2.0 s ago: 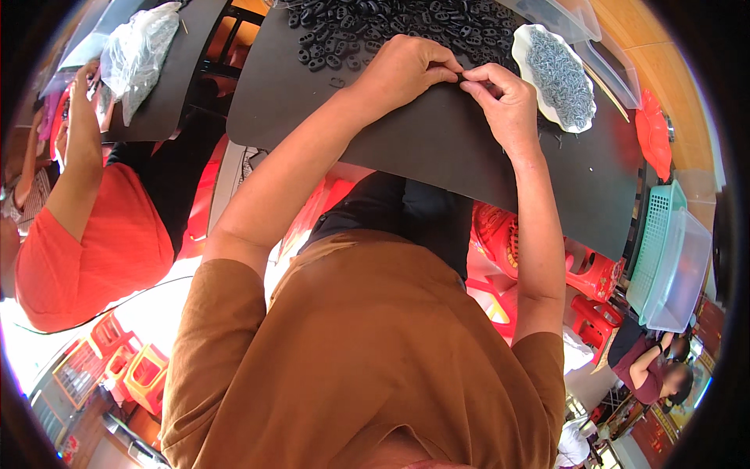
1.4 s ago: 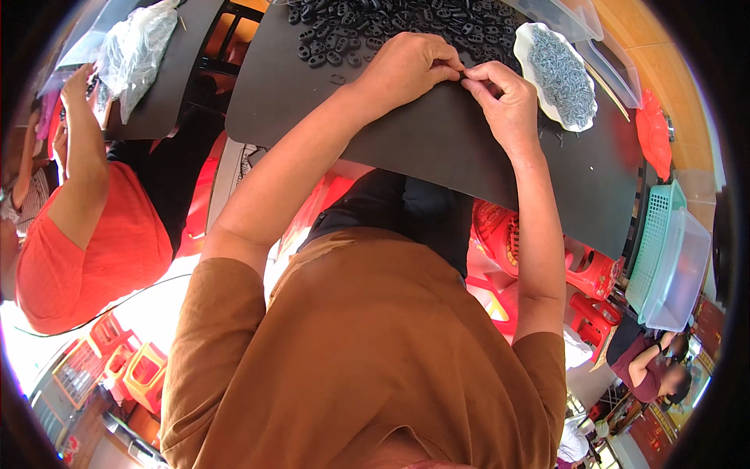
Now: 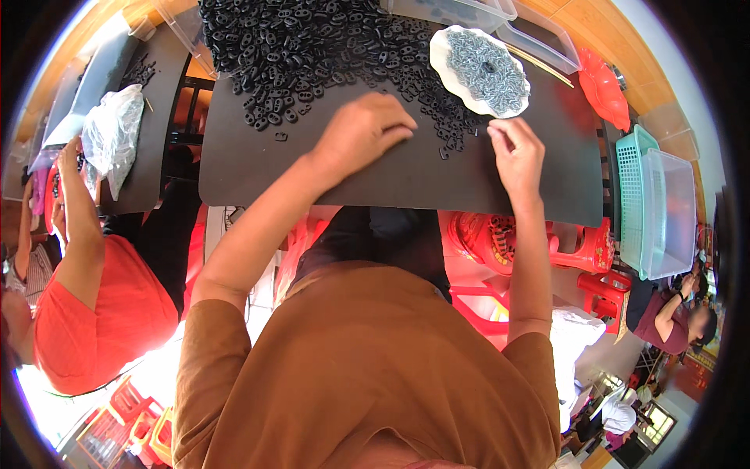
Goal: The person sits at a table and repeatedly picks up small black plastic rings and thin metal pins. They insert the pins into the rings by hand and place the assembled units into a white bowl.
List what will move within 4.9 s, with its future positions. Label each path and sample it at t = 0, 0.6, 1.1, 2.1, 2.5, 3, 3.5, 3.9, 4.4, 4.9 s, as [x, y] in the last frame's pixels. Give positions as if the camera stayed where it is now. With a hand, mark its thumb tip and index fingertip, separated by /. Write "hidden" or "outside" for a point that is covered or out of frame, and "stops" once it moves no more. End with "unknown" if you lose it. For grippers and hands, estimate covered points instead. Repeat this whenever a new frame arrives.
small black plastic ring: hidden hidden hidden hidden hidden [380, 65] [389, 63] stops
left hand: [406, 130]/[408, 120] [400, 136]/[403, 131] [454, 71]/[464, 67] [486, 8]/[490, 4] [474, 13]/[476, 7] [384, 56]/[401, 50] [380, 67]/[385, 56] [393, 73]/[394, 67] [393, 72]/[395, 65] [387, 67]/[388, 60]
right hand: [493, 130]/[495, 124] [476, 132]/[481, 131] [487, 131]/[491, 130] [479, 131]/[483, 128] [481, 132]/[484, 128] [447, 86]/[449, 78] [403, 66]/[398, 57] [401, 70]/[399, 63] [399, 74]/[399, 70] [406, 65]/[405, 66]

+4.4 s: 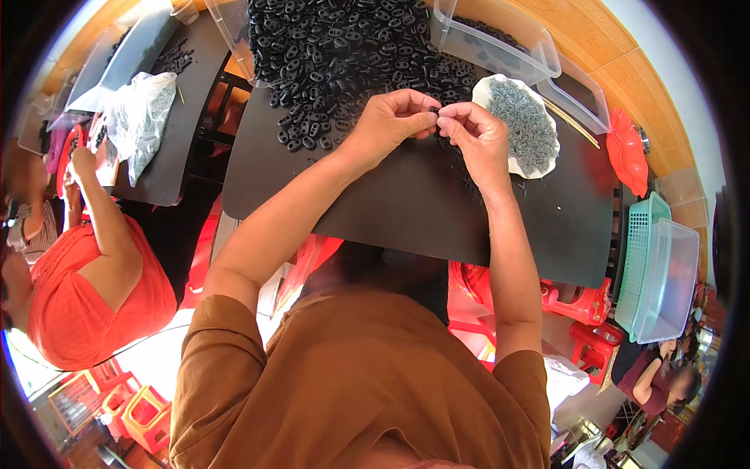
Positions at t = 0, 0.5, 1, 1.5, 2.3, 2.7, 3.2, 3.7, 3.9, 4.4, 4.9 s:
left hand: [434, 117]/[437, 109] [429, 111]/[431, 103] [435, 118]/[435, 114] [433, 121]/[437, 108] [430, 123]/[435, 112] [431, 132]/[434, 126] [435, 115]/[437, 112] [434, 121]/[435, 121] [435, 123]/[437, 124] [360, 106]/[360, 96] [371, 91]/[377, 83]

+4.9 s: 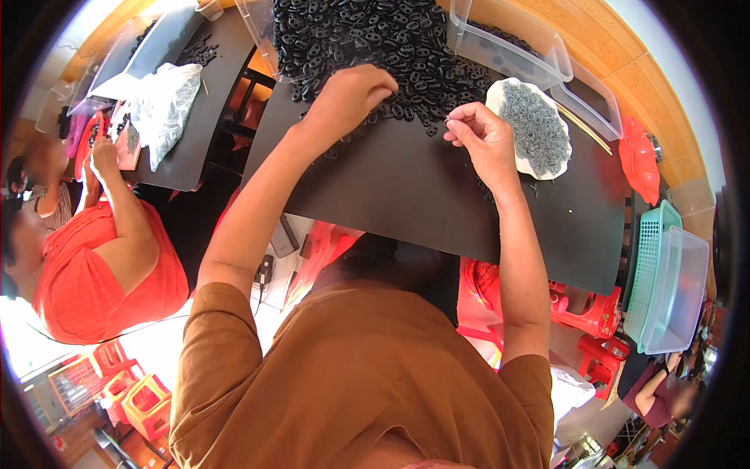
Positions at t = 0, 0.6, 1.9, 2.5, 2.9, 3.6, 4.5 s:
black oval plastic buckle: hidden [436, 118] [438, 112] [435, 127] [434, 137] [439, 140] [438, 142]
left hand: [390, 90]/[395, 82] [428, 115]/[436, 110] [428, 113]/[432, 105] [426, 129]/[430, 121] [427, 135]/[428, 131] [432, 142]/[433, 137] [430, 144]/[430, 140]
right hand: [451, 122]/[449, 119] [445, 120]/[444, 120] [442, 126]/[446, 122] [433, 136]/[443, 131] [438, 141]/[444, 136] [444, 146]/[447, 141] [444, 148]/[447, 145]

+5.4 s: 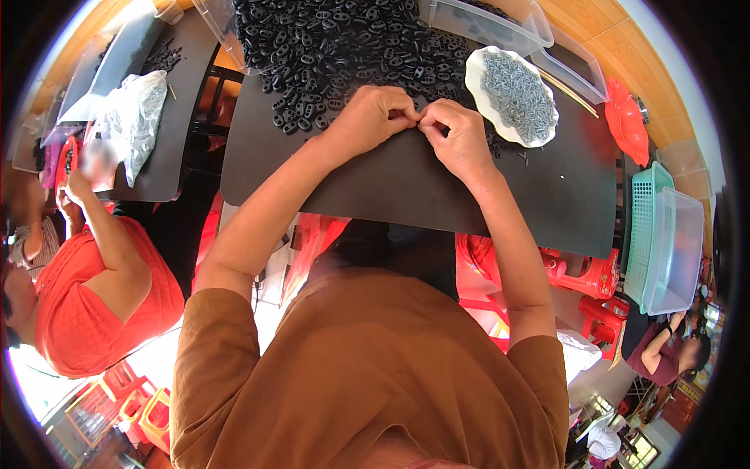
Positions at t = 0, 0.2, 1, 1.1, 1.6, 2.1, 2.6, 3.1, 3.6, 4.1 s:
small black plastic ring: hidden hidden hidden hidden hidden hidden [432, 117] [419, 99] [423, 92] [426, 98]
left hand: [412, 122]/[414, 118] [412, 120]/[414, 115] [413, 119]/[418, 114] [416, 123]/[421, 117] [423, 118]/[434, 104] [427, 129]/[431, 120] [425, 121]/[426, 113] [415, 104]/[414, 92] [416, 98]/[414, 87] [419, 104]/[419, 91]
right hand: [427, 123]/[430, 124] [429, 122]/[431, 122] [523, 59]/[523, 50] [542, 95]/[542, 92] [526, 160]/[536, 158] [546, 161]/[546, 162] [473, 117]/[471, 105] [426, 104]/[424, 99] [436, 94]/[434, 92] [435, 96]/[433, 93]

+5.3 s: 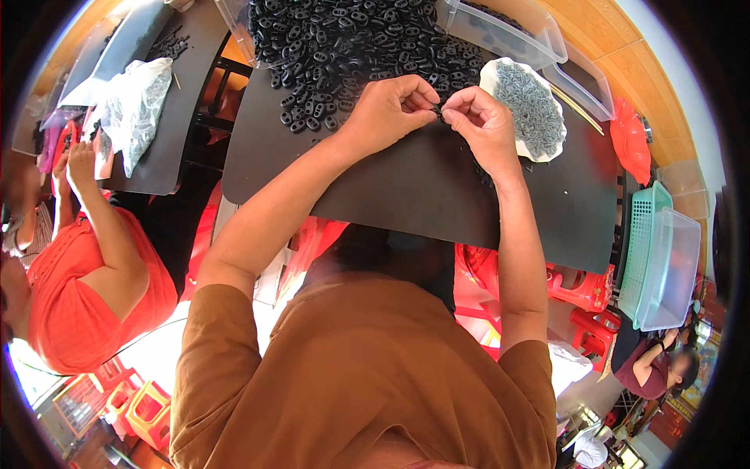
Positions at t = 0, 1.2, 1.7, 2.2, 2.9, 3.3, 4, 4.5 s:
small black plastic ring: [438, 109] [437, 115] [436, 113] [438, 117] [452, 103] [452, 104] [446, 106] [443, 108]
left hand: [430, 115]/[431, 102] [431, 119]/[433, 110] [430, 122]/[429, 105] [432, 122]/[430, 109] [415, 81]/[418, 63] [427, 82]/[433, 71] [432, 94]/[436, 84] [434, 102]/[440, 92]

